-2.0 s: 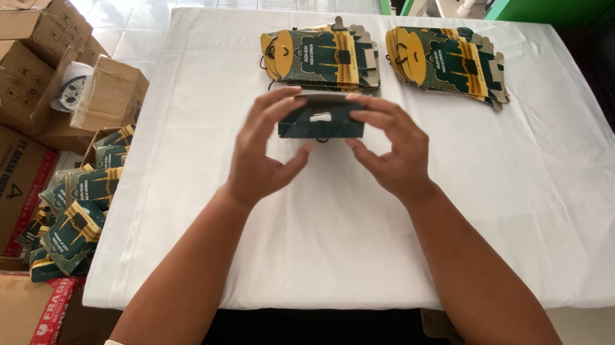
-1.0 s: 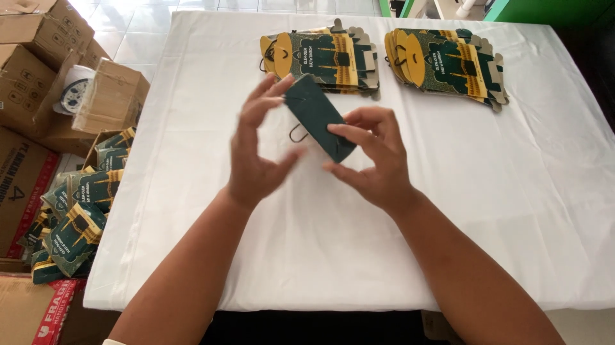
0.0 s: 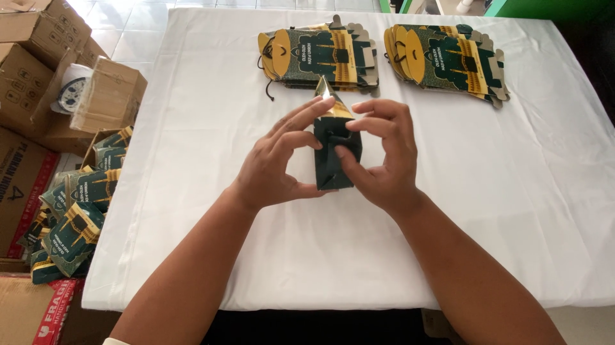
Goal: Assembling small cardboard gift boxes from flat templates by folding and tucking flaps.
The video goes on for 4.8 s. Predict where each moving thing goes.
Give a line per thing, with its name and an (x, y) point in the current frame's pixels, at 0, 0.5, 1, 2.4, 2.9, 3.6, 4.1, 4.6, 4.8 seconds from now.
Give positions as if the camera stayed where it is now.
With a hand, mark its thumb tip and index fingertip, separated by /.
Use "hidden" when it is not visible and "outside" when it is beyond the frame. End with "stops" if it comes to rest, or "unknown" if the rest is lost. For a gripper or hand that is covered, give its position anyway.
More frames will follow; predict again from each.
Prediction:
green and yellow cardboard gift box: (335, 139) (334, 139) (335, 139) (327, 134) (302, 59) (321, 128) (344, 150) (331, 137) (321, 129)
left hand: (346, 187)/(324, 147) (344, 186)/(322, 146) (346, 184)/(324, 145) (337, 173)/(311, 129) (293, 116)/(268, 97) (340, 174)/(294, 83) (341, 183)/(327, 112) (339, 174)/(310, 102) (334, 165)/(292, 88)
right hand: (338, 147)/(351, 124) (334, 144)/(351, 112) (333, 143)/(352, 105) (347, 156)/(341, 131) (331, 146)/(332, 136) (346, 139)/(347, 100) (438, 112)/(403, 129) (379, 155)/(376, 114) (360, 137)/(358, 120)

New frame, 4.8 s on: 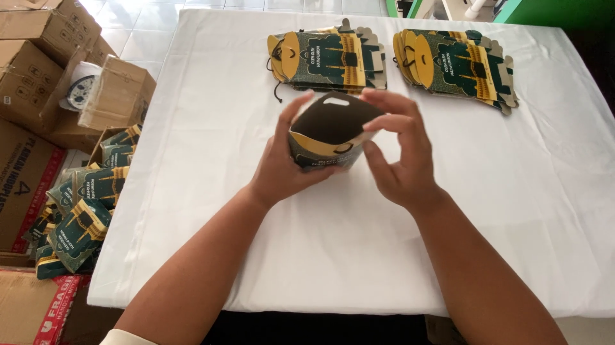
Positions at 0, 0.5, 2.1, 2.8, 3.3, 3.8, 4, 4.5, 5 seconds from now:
green and yellow cardboard gift box: (332, 132) (331, 137) (329, 140) (331, 136) outside hidden hidden hidden hidden
left hand: (343, 168)/(304, 91) (315, 140)/(313, 121) (321, 136)/(320, 136) (311, 159)/(295, 121) outside (98, 142)/(80, 128) (278, 127)/(268, 102) (318, 149)/(316, 130) (318, 147)/(314, 131)
right hand: (371, 141)/(370, 124) (353, 139)/(355, 110) (341, 142)/(339, 123) (361, 140)/(376, 115) (331, 166)/(335, 113) (329, 170)/(330, 138) (326, 167)/(327, 129) (362, 133)/(372, 123) (471, 90)/(460, 90)

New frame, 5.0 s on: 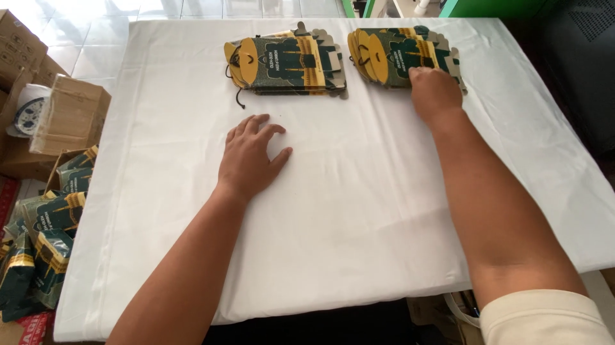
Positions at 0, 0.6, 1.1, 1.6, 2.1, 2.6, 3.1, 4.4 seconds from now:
green and yellow cardboard gift box: (406, 58) (428, 12) (250, 112) (295, 124) (298, 126) (291, 121) (295, 127) (282, 141)
left hand: (288, 149)/(283, 134) (280, 134)/(275, 114) (245, 120)/(245, 105) (303, 155)/(271, 110) (302, 149)/(270, 118) (313, 160)/(257, 96) (312, 161)/(263, 101) (257, 133)/(272, 123)
right hand: (426, 82)/(416, 83) (443, 32)/outside (313, 135)/(292, 131) (313, 143)/(330, 93) (316, 136)/(331, 109) (313, 150)/(319, 96) (315, 141)/(313, 112) (332, 134)/(326, 123)

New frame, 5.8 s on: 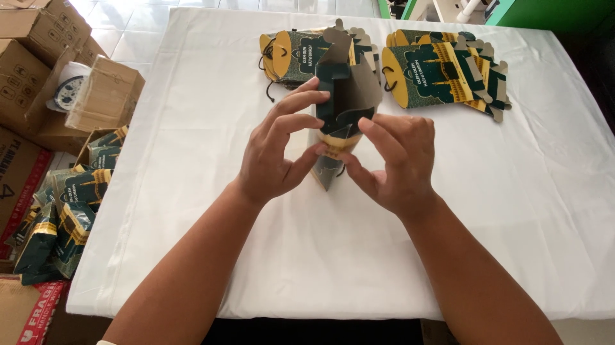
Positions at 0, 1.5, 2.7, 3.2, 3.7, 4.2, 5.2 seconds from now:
green and yellow cardboard gift box: (341, 113) (330, 120) (331, 114) (328, 114) (327, 113) (331, 108) (344, 137)
left hand: (323, 145)/(318, 126) (299, 139)/(248, 67) (337, 161)/(338, 137) (333, 165)/(333, 154) (333, 167)/(328, 156) (317, 135)/(296, 119) (326, 157)/(306, 151)
right hand: (342, 153)/(365, 126) (327, 177)/(371, 138) (354, 158)/(347, 151) (347, 154)/(354, 149) (340, 159)/(340, 152) (329, 183)/(325, 148) (337, 142)/(343, 145)

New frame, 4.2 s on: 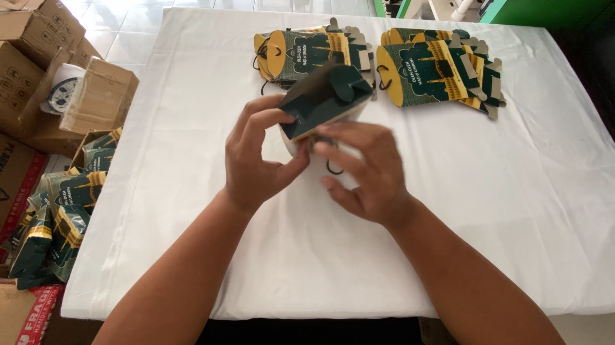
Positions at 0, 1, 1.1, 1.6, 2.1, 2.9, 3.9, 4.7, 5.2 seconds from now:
green and yellow cardboard gift box: (324, 107) (338, 137) (339, 137) (339, 138) (336, 135) (328, 134) (305, 129) (319, 116) (317, 117)
left hand: (310, 135)/(289, 119) (321, 157)/(300, 151) (322, 159)/(300, 154) (322, 160)/(302, 153) (319, 156)/(296, 153) (333, 155)/(331, 132) (314, 139)/(310, 132) (300, 136)/(295, 108) (330, 170)/(301, 114)
right hand: (323, 183)/(318, 148) (331, 142)/(337, 145) (334, 140)/(337, 144) (333, 147)/(344, 150) (364, 140)/(340, 133) (346, 136)/(342, 123) (331, 148)/(325, 133) (350, 135)/(355, 112) (324, 170)/(334, 121)

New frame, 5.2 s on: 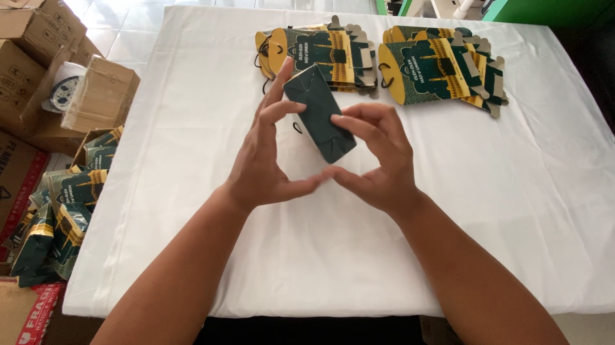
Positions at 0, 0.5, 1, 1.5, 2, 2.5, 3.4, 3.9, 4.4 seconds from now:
green and yellow cardboard gift box: (318, 114) (331, 133) (340, 138) (336, 136) (337, 137) (326, 121) (328, 139) (329, 136) (319, 91)
left hand: (331, 168)/(302, 111) (332, 173)/(321, 138) (331, 180)/(327, 146) (327, 178)/(318, 142) (328, 177)/(319, 141) (331, 158)/(309, 109) (335, 175)/(310, 125) (336, 169)/(312, 126) (301, 127)/(281, 90)
right hand: (325, 168)/(336, 119) (339, 149)/(341, 122) (335, 146)/(350, 127) (338, 143)/(353, 123) (339, 145)/(349, 125) (322, 161)/(360, 101) (337, 169)/(350, 123) (338, 160)/(350, 128) (335, 155)/(373, 111)

